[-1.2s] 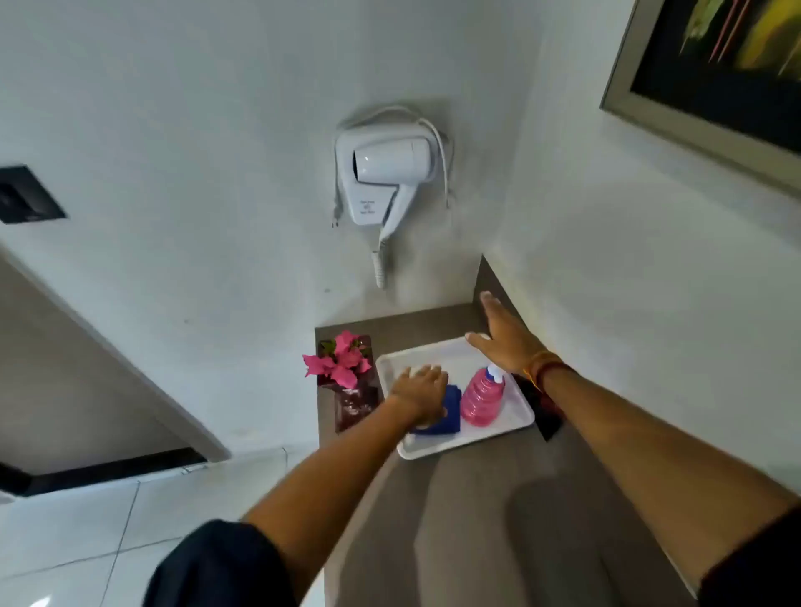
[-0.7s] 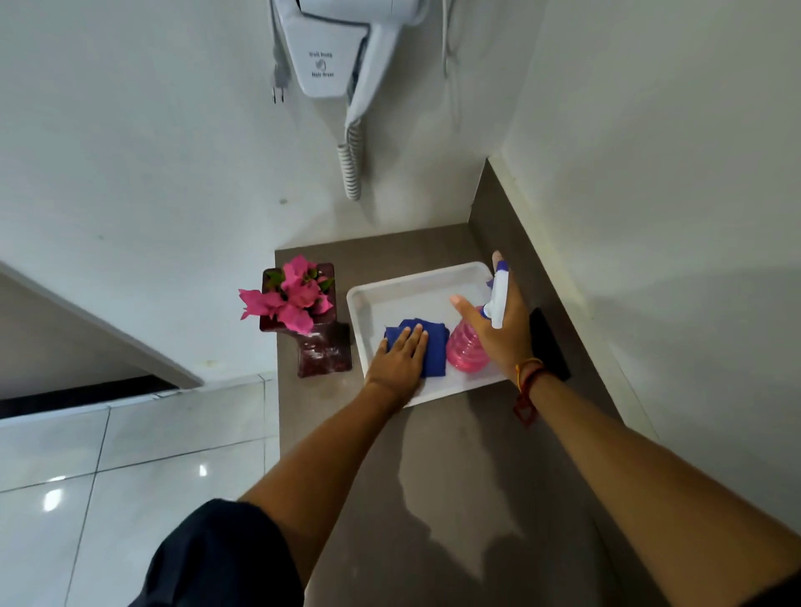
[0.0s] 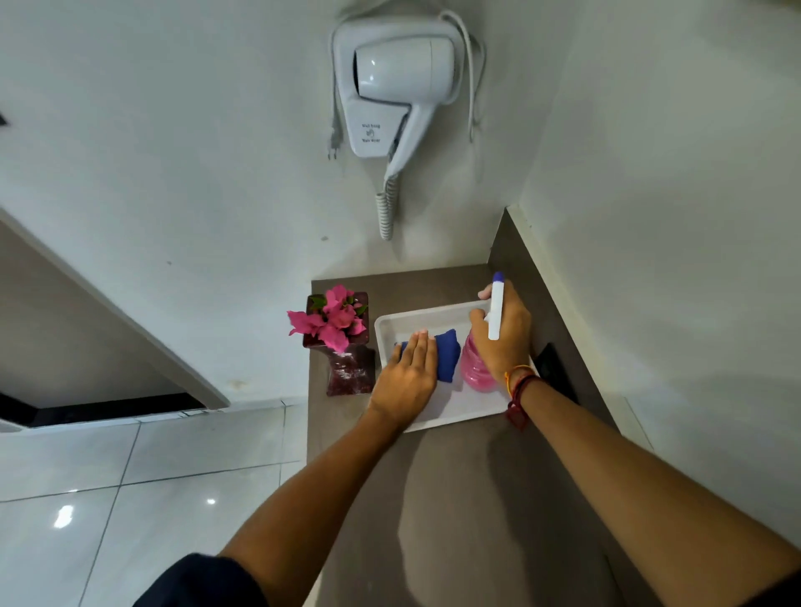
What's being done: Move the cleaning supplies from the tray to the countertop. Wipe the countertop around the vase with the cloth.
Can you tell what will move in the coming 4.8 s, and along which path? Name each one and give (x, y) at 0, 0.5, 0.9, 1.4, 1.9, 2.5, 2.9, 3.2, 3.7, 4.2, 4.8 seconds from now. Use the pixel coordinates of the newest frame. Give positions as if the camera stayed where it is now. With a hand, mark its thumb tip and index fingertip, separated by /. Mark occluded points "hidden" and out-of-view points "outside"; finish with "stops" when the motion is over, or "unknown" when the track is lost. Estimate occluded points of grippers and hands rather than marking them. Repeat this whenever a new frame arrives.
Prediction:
blue cloth: (439, 355) (303, 418) (289, 439) (319, 429) (362, 406) (358, 402) (318, 403) (322, 406) (322, 363) (352, 375) (330, 374)
pink spray bottle: (481, 355) (350, 537) (344, 554) (386, 442) (480, 351) (492, 358) (479, 365) stops
left hand: (422, 377)/(425, 343) (292, 450)/(291, 410) (278, 471)/(277, 429) (304, 460)/(306, 416) (344, 431)/(348, 389) (336, 423)/(341, 388) (320, 428)/(320, 415) (302, 409)/(305, 402) (349, 369)/(324, 370) (357, 397)/(342, 370) (351, 394)/(325, 369)
right hand: (475, 306)/(484, 295) (336, 420)/(344, 427) (318, 421)/(335, 446) (387, 342)/(395, 356) (479, 289)/(487, 291) (492, 327)/(511, 320) (347, 347)/(370, 287) (348, 341)/(349, 283) (349, 343)/(343, 285) stops

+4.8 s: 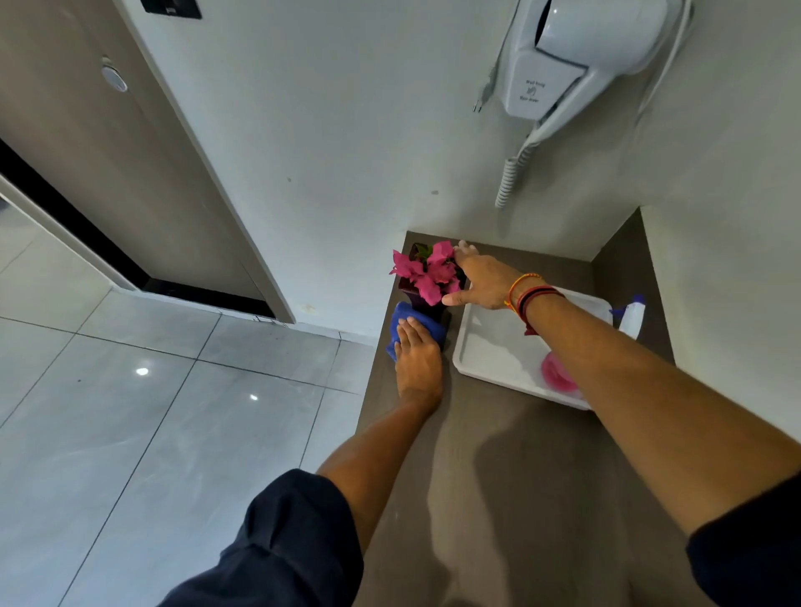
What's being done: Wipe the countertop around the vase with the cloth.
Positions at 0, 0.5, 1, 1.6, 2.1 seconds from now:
blue cloth: (414, 325) (411, 313) (423, 355) (438, 353) (424, 335)
left hand: (427, 350)/(410, 320) (414, 339)/(408, 308) (425, 374)/(435, 345) (430, 370)/(441, 342) (421, 357)/(430, 332)

